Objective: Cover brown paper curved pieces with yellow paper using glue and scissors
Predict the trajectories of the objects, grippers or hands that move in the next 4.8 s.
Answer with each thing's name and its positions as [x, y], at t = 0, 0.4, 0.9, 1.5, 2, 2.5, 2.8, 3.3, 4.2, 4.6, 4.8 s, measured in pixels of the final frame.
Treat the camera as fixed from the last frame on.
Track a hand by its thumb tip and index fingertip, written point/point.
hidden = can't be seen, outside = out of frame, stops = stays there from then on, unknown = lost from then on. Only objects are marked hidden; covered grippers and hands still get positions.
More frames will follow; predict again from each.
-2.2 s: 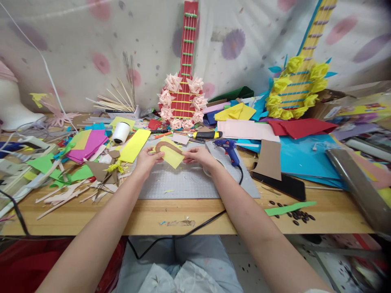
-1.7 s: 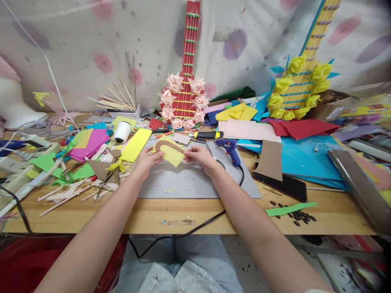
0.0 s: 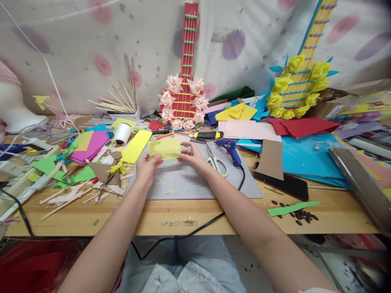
yellow paper with brown curved piece: [165, 148] [171, 147] [172, 154] [168, 146] [179, 144] [178, 157] [180, 162] [171, 157] [169, 160] stops
white-handled scissors: [214, 160] [214, 160] [214, 160] [214, 160] [214, 160] [214, 160] [214, 160] [213, 164] [203, 157] [201, 158] [201, 158]
left hand: [161, 154]/[157, 153] [163, 151]/[159, 154] [164, 152]/[161, 155] [162, 153]/[161, 153] [166, 156]/[164, 148] [174, 163]/[172, 160] [173, 161]/[170, 158] [164, 155]/[160, 154] [162, 157]/[155, 151] stops
right hand: [180, 155]/[182, 144] [180, 153]/[187, 146] [180, 153]/[186, 147] [186, 143]/[190, 149] [177, 154]/[188, 149] [180, 150]/[189, 143] [185, 153]/[190, 148] [205, 156]/[209, 154] [205, 163]/[207, 158] [201, 165]/[200, 162] [201, 166]/[202, 166]

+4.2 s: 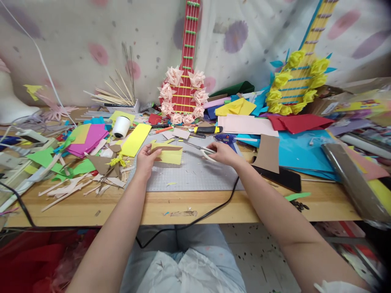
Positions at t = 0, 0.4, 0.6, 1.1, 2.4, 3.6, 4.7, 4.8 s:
white-handled scissors: [203, 151] [201, 151] [201, 151] [198, 152] [198, 153] [199, 153] [199, 143] [200, 143]
right hand: [204, 157]/[206, 152] [201, 158]/[199, 155] [201, 158]/[202, 159] [199, 162]/[202, 161] [198, 160]/[204, 159] [200, 161]/[205, 158] [199, 149]/[201, 154] [200, 149]/[202, 153]

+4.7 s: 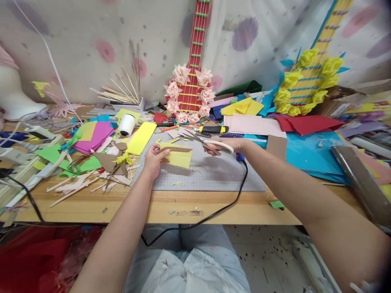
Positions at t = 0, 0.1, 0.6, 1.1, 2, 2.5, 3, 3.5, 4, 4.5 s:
yellow paper with brown curved piece: [178, 155] [177, 155] [176, 157] [179, 157] [180, 158] [181, 158] [186, 160] [190, 160] [189, 161] [187, 164]
white-handled scissors: [208, 142] [209, 143] [208, 151] [203, 151] [202, 151] [201, 151] [202, 151] [202, 150] [204, 149] [206, 150]
left hand: [170, 150]/[159, 147] [169, 150]/[158, 147] [169, 150]/[158, 148] [172, 151]/[160, 148] [173, 153]/[161, 150] [174, 153]/[161, 149] [180, 153]/[168, 148] [184, 152]/[171, 147] [185, 152]/[172, 146] [187, 155]/[178, 143]
right hand: [207, 148]/[208, 153] [208, 149]/[209, 152] [208, 159]/[215, 157] [204, 157]/[204, 160] [202, 158]/[206, 159] [204, 160]/[208, 158] [202, 158]/[205, 158] [202, 157]/[207, 157] [204, 158]/[209, 156] [206, 159]/[211, 157]

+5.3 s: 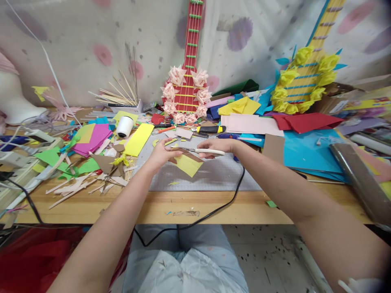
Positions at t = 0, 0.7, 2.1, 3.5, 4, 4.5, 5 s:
yellow paper with brown curved piece: [186, 163] [186, 164] [179, 164] [170, 157] [174, 160] [175, 163] [175, 164]
left hand: [184, 153]/[174, 139] [186, 154]/[175, 139] [181, 156]/[174, 133] [173, 146]/[166, 142] [178, 149]/[170, 143] [181, 151]/[172, 145] [183, 153]/[174, 146]

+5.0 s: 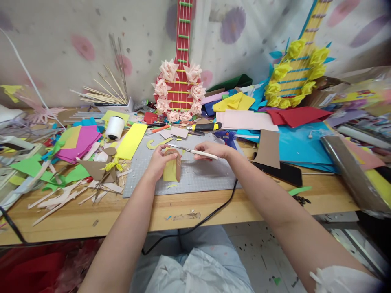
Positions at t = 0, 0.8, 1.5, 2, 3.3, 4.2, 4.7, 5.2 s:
yellow paper with brown curved piece: [172, 166] [172, 163] [169, 165] [164, 167] [160, 131] [158, 148] [160, 147] [162, 148]
white-handled scissors: [195, 152] [195, 150] [198, 150] [198, 151] [191, 146] [184, 151] [188, 151] [189, 152]
left hand: [180, 154]/[170, 147] [183, 154]/[172, 136] [181, 158]/[173, 137] [177, 162]/[173, 139] [158, 139]/[157, 141] [172, 148]/[170, 145] [173, 149]/[173, 147] [175, 150]/[174, 147]
right hand: [193, 160]/[201, 158] [193, 159]/[200, 159] [197, 160]/[204, 157] [198, 162]/[204, 157] [184, 151]/[193, 152] [178, 161]/[185, 159] [183, 158]/[189, 158] [185, 157]/[190, 158]

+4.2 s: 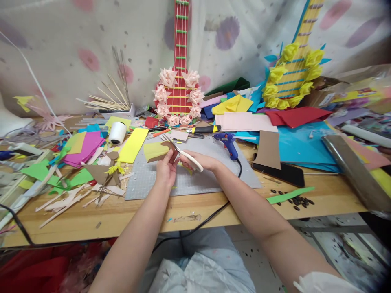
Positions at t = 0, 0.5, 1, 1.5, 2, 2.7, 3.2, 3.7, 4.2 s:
yellow paper with brown curved piece: [158, 151] [160, 150] [162, 151] [165, 147] [165, 148] [168, 148] stops
white-handled scissors: [183, 153] [187, 154] [188, 154] [195, 155] [195, 155] [199, 157] stops
left hand: [172, 151]/[170, 148] [173, 152]/[173, 150] [175, 153]/[173, 150] [180, 155]/[178, 150] [181, 156]/[179, 152] [182, 159]/[181, 154] stops
right hand: [177, 163]/[184, 162] [182, 161]/[189, 160] [184, 159]/[190, 160] [192, 161]/[195, 163] [192, 161]/[197, 162] [197, 165]/[201, 165] [196, 163]/[201, 164] [199, 166]/[204, 164] [199, 165]/[203, 164]

